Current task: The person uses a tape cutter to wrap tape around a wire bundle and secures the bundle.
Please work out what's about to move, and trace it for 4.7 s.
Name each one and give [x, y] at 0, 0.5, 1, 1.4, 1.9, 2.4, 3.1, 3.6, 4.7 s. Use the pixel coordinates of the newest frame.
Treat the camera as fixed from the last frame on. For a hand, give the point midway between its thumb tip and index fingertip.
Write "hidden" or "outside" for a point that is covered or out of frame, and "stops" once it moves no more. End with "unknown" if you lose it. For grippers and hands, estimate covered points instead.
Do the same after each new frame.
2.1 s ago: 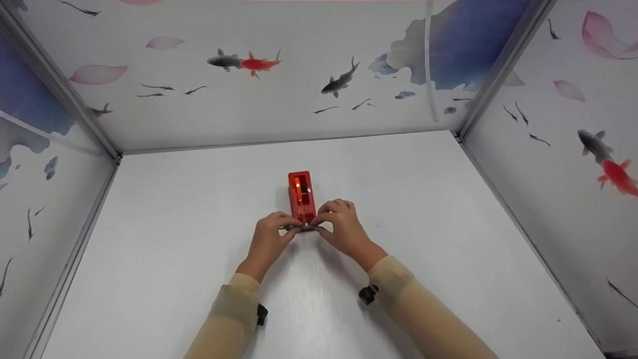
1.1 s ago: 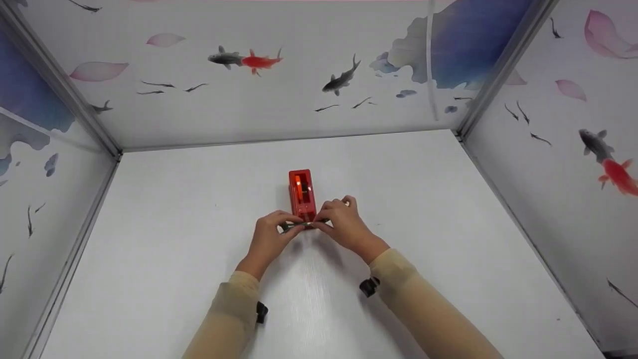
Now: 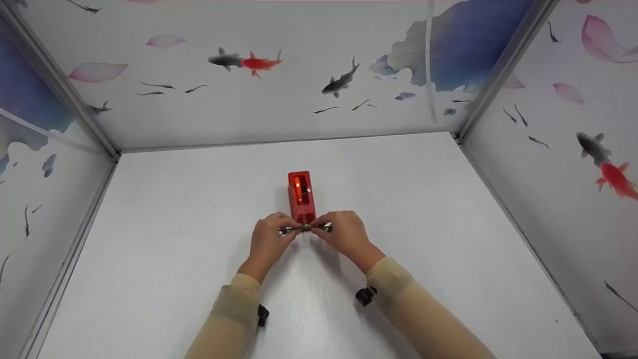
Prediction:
left hand: [306, 228] [306, 228] [308, 225] [307, 225] [307, 231] [307, 220] [311, 214] stops

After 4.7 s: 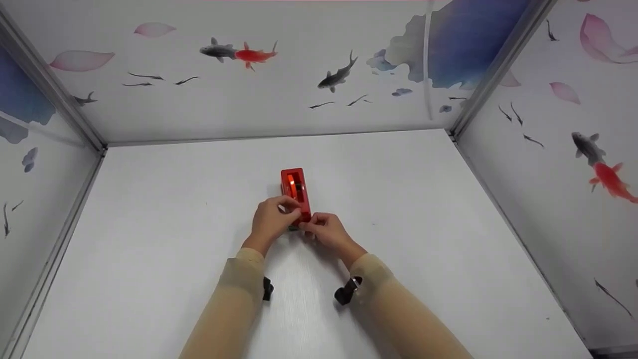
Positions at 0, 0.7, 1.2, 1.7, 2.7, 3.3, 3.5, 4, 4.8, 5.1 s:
left hand: [304, 210] [306, 210] [303, 230] [300, 227] [301, 223] [303, 223] [303, 223] [300, 224] stops

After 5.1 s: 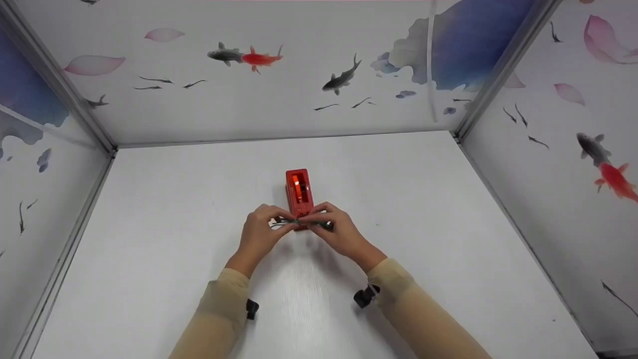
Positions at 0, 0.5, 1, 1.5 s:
green wire bundle: [301, 222] [303, 222] [303, 235] [301, 239]
left hand: [301, 221] [300, 224] [295, 240] [291, 244]
right hand: [308, 225] [316, 225] [320, 237] [320, 241]

